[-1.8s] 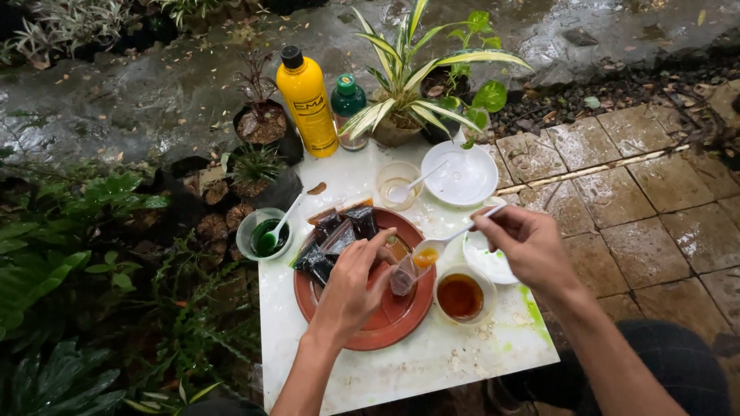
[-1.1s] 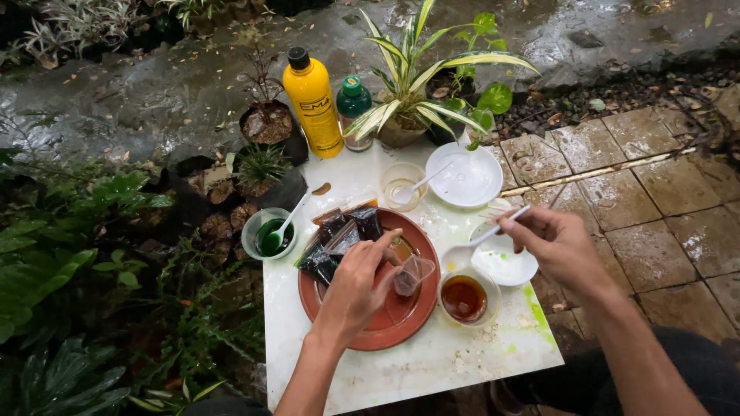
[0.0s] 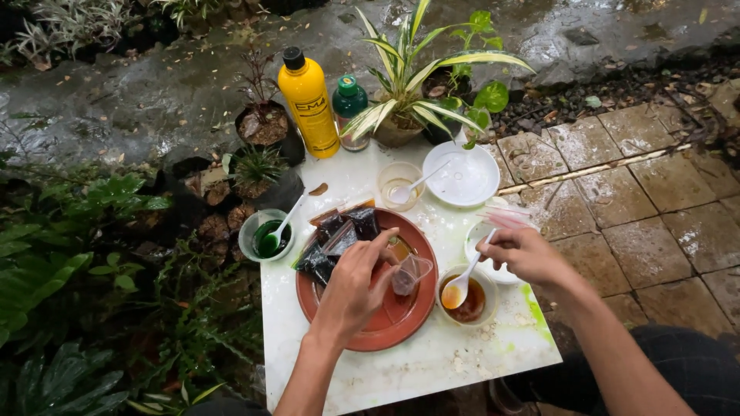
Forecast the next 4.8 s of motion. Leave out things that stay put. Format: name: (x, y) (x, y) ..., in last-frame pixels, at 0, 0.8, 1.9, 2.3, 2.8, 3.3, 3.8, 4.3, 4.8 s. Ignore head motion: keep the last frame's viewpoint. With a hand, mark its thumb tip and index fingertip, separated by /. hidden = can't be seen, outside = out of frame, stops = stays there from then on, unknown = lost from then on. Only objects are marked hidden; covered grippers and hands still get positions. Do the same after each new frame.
white plastic spoon: (469, 270) (464, 236) (476, 265) (471, 270) (475, 270) (478, 245) (447, 242) (480, 227) (482, 260)
right hand: (481, 250)/(480, 253) (493, 218)/(491, 216) (494, 256)/(492, 250) (483, 257)/(480, 252) (492, 249)/(487, 251) (502, 227)/(493, 223) (467, 235)/(464, 226) (510, 212)/(506, 209) (498, 246)/(492, 242)

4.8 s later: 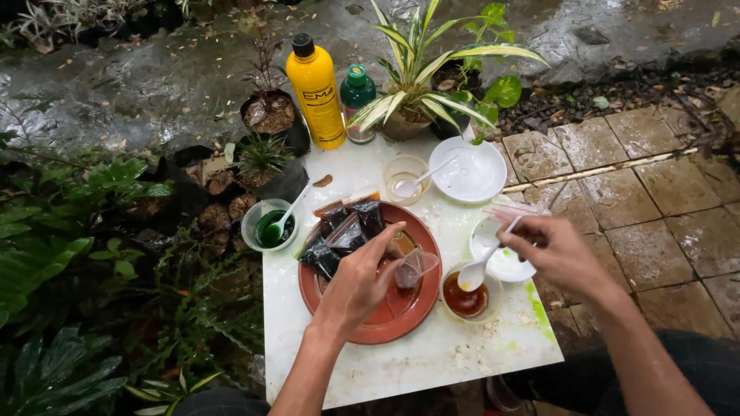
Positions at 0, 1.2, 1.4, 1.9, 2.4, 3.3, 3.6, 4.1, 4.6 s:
white plastic spoon: (487, 257) (482, 256) (481, 239) (448, 237) (483, 231) (478, 270) (479, 270) (468, 236) (438, 251)
left hand: (402, 265)/(403, 220) (402, 263)/(405, 223) (402, 263)/(405, 223) (399, 263)/(402, 222) (401, 265)/(408, 230) (404, 263)/(414, 253) (404, 262)/(412, 249) (403, 262)/(412, 243) (403, 262)/(404, 232)
right hand: (504, 243)/(498, 239) (504, 234)/(500, 237) (507, 221)/(501, 220) (475, 231)/(465, 226) (510, 217)/(503, 223) (485, 257)/(482, 258) (495, 254)/(495, 259) (493, 220)/(490, 213) (450, 252)/(443, 251)

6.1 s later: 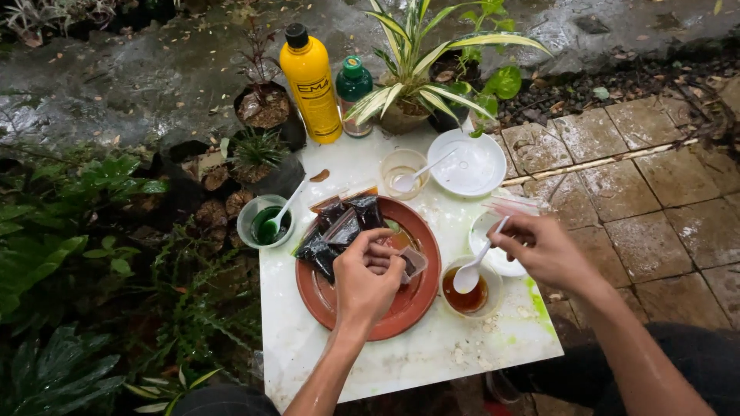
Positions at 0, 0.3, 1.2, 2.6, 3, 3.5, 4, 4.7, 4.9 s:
white plastic spoon: (480, 257) (476, 258) (482, 242) (475, 258) (472, 265) (482, 252) (464, 236) (471, 220) (490, 227)
right hand: (498, 244)/(494, 242) (485, 245)/(485, 244) (507, 220)/(502, 221) (481, 242)/(482, 241) (477, 249)/(480, 249) (496, 230)/(495, 235) (491, 212)/(488, 213) (505, 211)/(500, 210) (515, 209)/(509, 222)

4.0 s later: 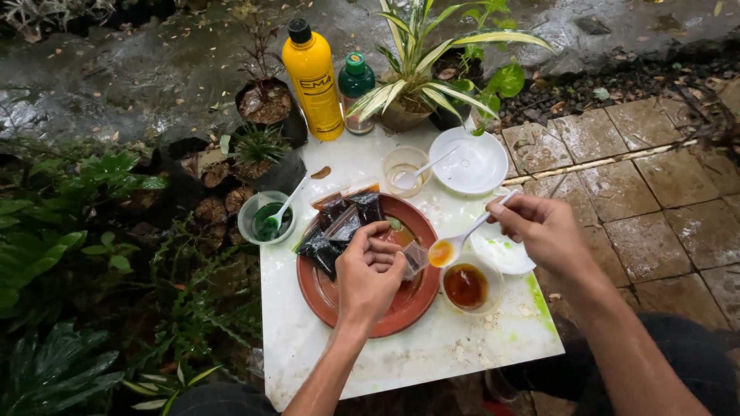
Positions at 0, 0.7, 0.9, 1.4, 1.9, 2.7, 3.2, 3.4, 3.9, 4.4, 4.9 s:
white plastic spoon: (466, 233) (473, 218) (492, 225) (475, 255) (474, 263) (476, 233) (438, 241) (454, 227) (487, 249) (475, 258) (481, 259)
right hand: (493, 210)/(490, 211) (507, 208)/(502, 208) (518, 207)/(511, 220) (488, 241)/(486, 237) (478, 247)/(480, 250) (501, 209)/(497, 210) (454, 239)/(450, 238) (482, 222)/(475, 217) (506, 232)/(499, 214) (483, 244)/(485, 244) (498, 238)/(492, 239)

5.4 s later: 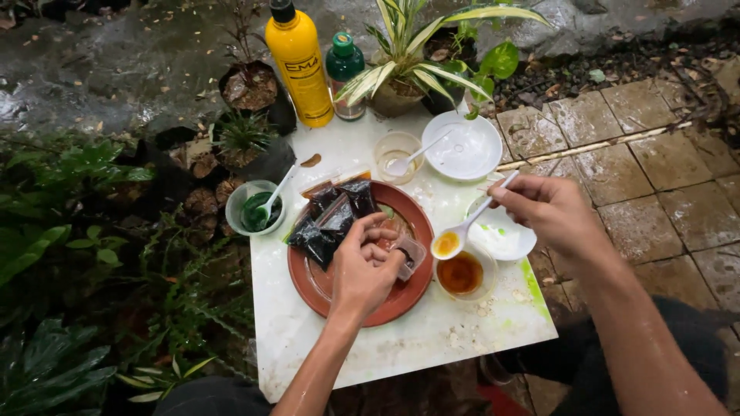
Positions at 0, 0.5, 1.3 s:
white plastic spoon: (469, 221) (438, 221) (472, 239)
right hand: (493, 194)/(487, 194) (466, 212)/(461, 214) (485, 229)/(485, 224)

